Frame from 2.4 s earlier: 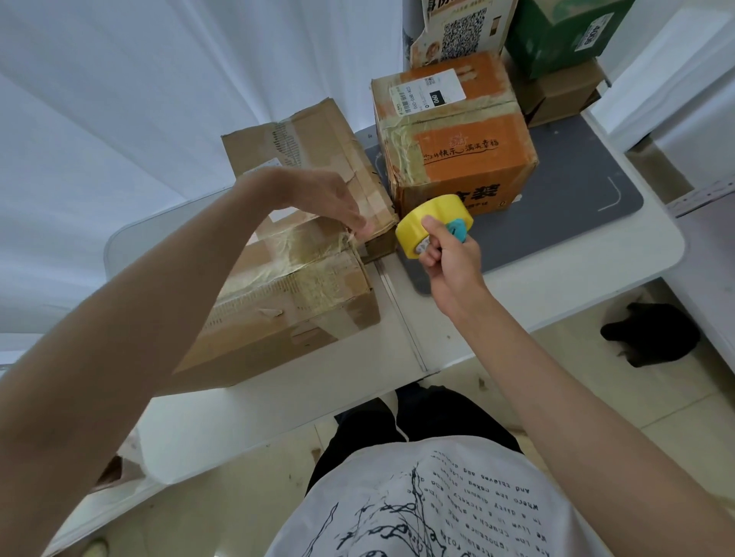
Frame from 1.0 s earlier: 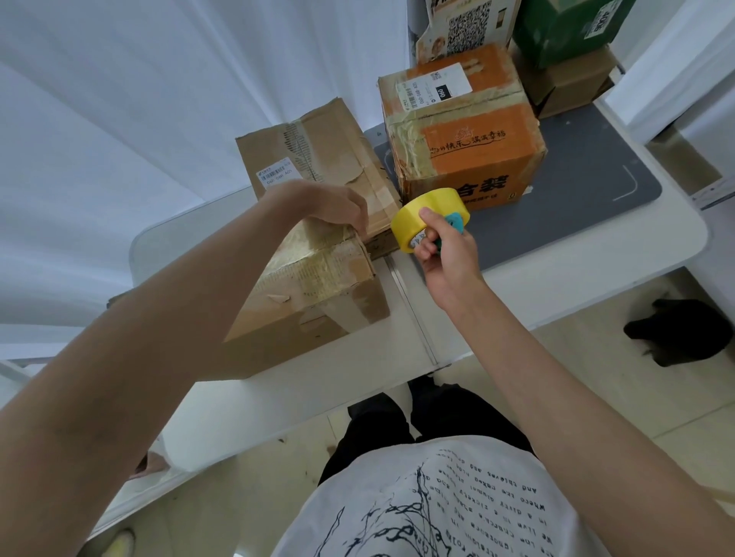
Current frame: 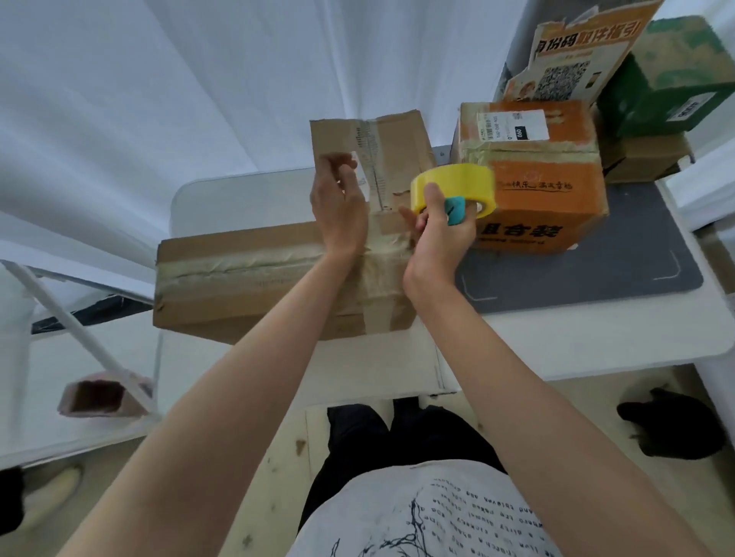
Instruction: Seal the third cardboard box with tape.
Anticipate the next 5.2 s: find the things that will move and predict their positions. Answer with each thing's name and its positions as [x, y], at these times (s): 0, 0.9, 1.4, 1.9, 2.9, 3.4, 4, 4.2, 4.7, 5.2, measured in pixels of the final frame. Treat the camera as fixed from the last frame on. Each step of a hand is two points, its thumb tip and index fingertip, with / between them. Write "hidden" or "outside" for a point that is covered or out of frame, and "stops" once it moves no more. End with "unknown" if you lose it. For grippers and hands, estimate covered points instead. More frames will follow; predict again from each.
yellow tape roll: [452, 191] [437, 183] [455, 187] [460, 184] [458, 191] [420, 184] [425, 159] [414, 150] [400, 120] [409, 125]
small teal box cutter: [455, 210] [448, 198] [474, 202] [486, 204] [485, 219] [457, 216] [455, 194] [451, 186] [478, 278] [478, 275]
left hand: [340, 169]/[353, 164] [199, 213]/[186, 212] [425, 229]/[389, 200] [413, 229]/[400, 221] [416, 214]/[404, 194] [408, 190]/[389, 179] [394, 153]/[374, 160] [384, 144]/[386, 168] [375, 124]/[365, 110] [378, 133]/[372, 108]
right hand: [430, 189]/[441, 194] [420, 183]/[430, 192] [445, 179]/[454, 196] [461, 180]/[472, 195] [466, 183]/[473, 194] [437, 186]/[443, 200] [421, 171]/[432, 178] [416, 168]/[420, 163] [478, 272]/[475, 272] [497, 253]/[491, 256]

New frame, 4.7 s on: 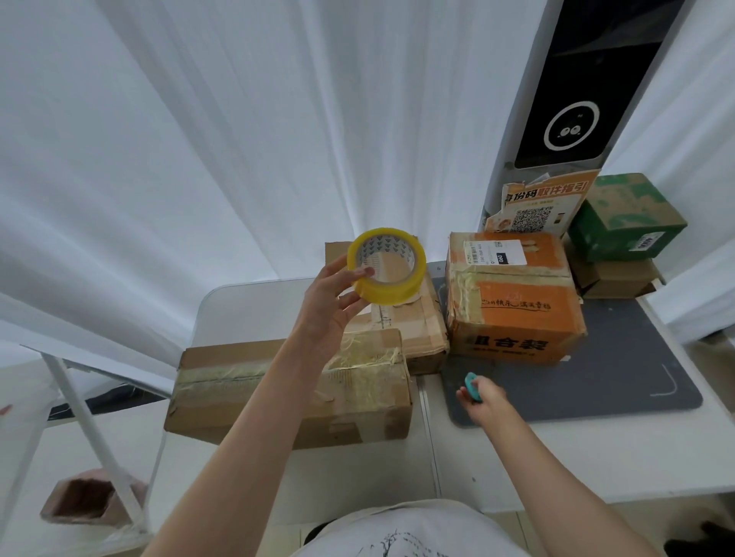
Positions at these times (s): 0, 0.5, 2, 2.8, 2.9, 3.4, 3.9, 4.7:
yellow tape roll: [386, 265] [393, 268] [393, 297] [385, 301] [379, 298] [360, 299] [383, 307] [365, 345]
small teal box cutter: [472, 387] [470, 386] hidden [490, 399] stops
left hand: [366, 271]/[360, 256] [369, 276]/[365, 255] [353, 291]/[354, 285] [354, 279]/[356, 283] [358, 275]/[356, 272] [346, 258]/[342, 252] [343, 239]/[342, 234] [333, 244]/[342, 239]
right hand: [470, 383]/[469, 381] [484, 367]/[480, 368] [415, 283]/[413, 283] [402, 287]/[408, 271] [391, 283]/[385, 280] [335, 324]/[352, 305] [368, 311]/[373, 316] [355, 333]/[349, 348]

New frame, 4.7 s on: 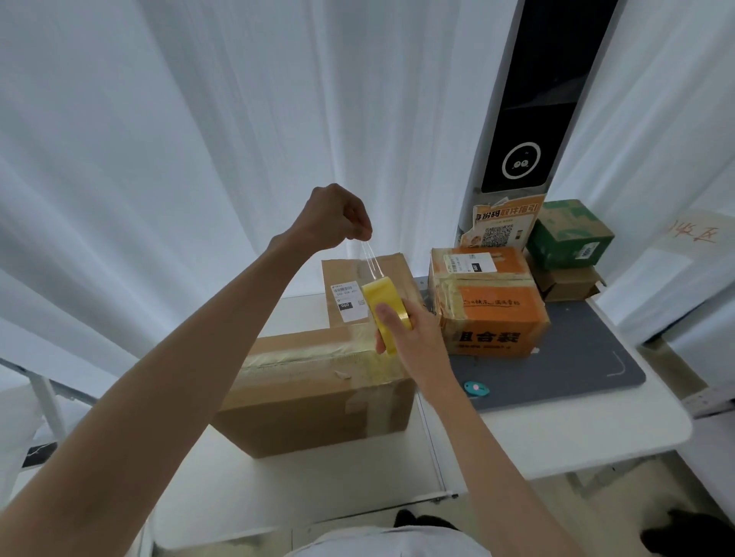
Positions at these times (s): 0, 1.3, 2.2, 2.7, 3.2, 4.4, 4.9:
yellow tape roll: [387, 312] [387, 444] [389, 445] [391, 441] [387, 431] [386, 431] [398, 421]
left hand: [356, 238]/[363, 234] [367, 334]/[368, 328] [372, 328]/[373, 322] [373, 328]/[374, 321] [371, 335]/[374, 329] [395, 391]/[386, 310] [394, 381]/[377, 305]
right hand: [380, 301]/[373, 318] [384, 423]/[373, 446] [387, 422]/[377, 446] [390, 419]/[380, 442] [385, 414]/[375, 437] [382, 417]/[375, 432] [387, 426]/[397, 430]

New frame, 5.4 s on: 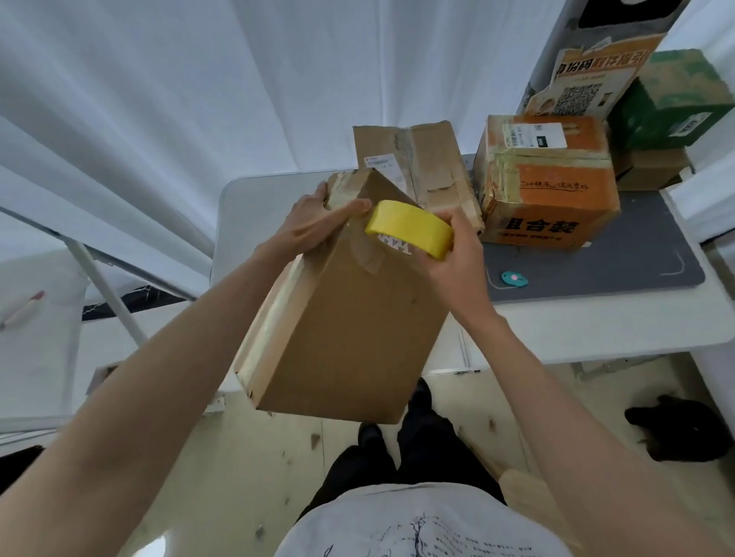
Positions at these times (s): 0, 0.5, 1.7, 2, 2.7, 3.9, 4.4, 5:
long brown cardboard box: [345, 304] [372, 342] [357, 344] [357, 346] [365, 349] stops
yellow tape roll: [409, 230] [343, 263] [448, 256] [446, 268] [446, 278] [444, 280] [451, 279] [450, 278]
left hand: [369, 198]/[339, 192] [310, 261]/[315, 262] [293, 270]/[307, 288] [293, 273]/[303, 285] [299, 280]/[300, 291] [431, 290]/[410, 257] [331, 304]/[282, 298] [332, 306]/[282, 297]
right hand: [407, 246]/[427, 226] [347, 272]/[352, 247] [469, 251]/[458, 242] [456, 262]/[453, 258] [455, 281]/[452, 266] [455, 286]/[450, 269] [444, 288]/[471, 284] [419, 294]/[408, 300]

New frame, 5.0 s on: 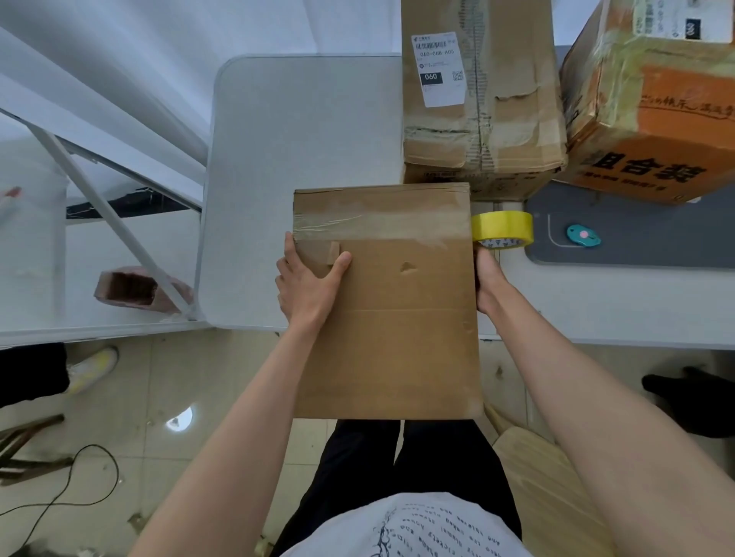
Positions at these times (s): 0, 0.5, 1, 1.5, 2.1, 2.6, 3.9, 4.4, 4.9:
long brown cardboard box: [386, 301] [379, 310] [434, 311] [349, 312] [351, 296] [360, 295] [360, 294] [305, 289] [394, 312]
yellow tape roll: [502, 229] [513, 239] [542, 154] [363, 127] [500, 134] [507, 183] [477, 192] [387, 162] [349, 197]
left hand: [346, 251]/[285, 232] [353, 257]/[290, 217] [478, 200]/[405, 175] [386, 193]/[360, 154] [402, 205]/[342, 107] [404, 209]/[348, 111] [442, 212]/[392, 111] [329, 183]/[288, 103] [324, 221]/[323, 207]
right hand: [457, 243]/[442, 249] [476, 265]/[469, 262] [512, 193]/[511, 202] [367, 130]/[385, 104] [530, 149]/[523, 105] [541, 199]/[533, 162] [471, 207]/[500, 181] [375, 168]/[374, 169] [372, 201]/[377, 190]

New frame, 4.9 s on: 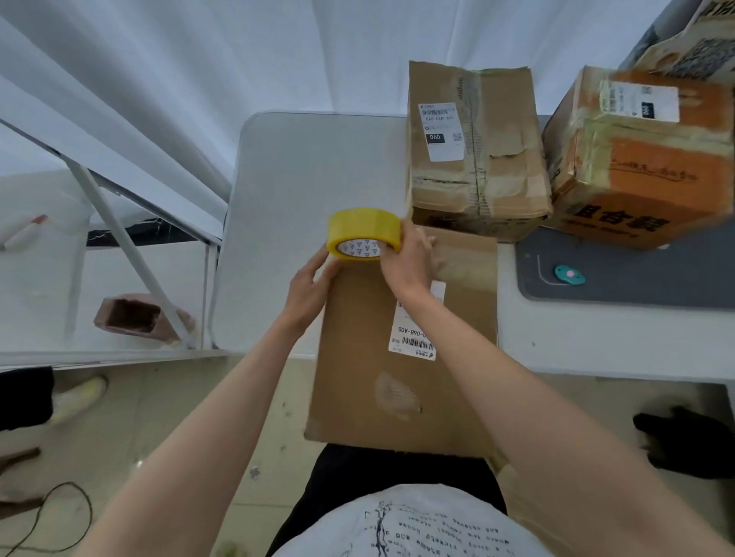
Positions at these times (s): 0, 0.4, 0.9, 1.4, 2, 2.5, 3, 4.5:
long brown cardboard box: [402, 339] [407, 336] [412, 336] [412, 334] [411, 333] [414, 332] [415, 330] [384, 330]
yellow tape roll: [364, 234] [358, 247] [512, 245] [551, 264] [527, 276] [523, 280] [519, 281] [507, 275]
left hand: [342, 255]/[339, 242] [356, 272]/[348, 256] [357, 270]/[336, 240] [357, 268]/[337, 239] [355, 269]/[335, 241] [507, 309]/[476, 259] [507, 317]/[475, 256] [423, 251]/[364, 221]
right hand: [385, 238]/[389, 229] [373, 256]/[389, 239] [537, 251]/[541, 225] [576, 272]/[586, 250] [552, 281]/[552, 268] [538, 290]/[540, 274] [533, 292]/[535, 281] [484, 285]/[479, 285]

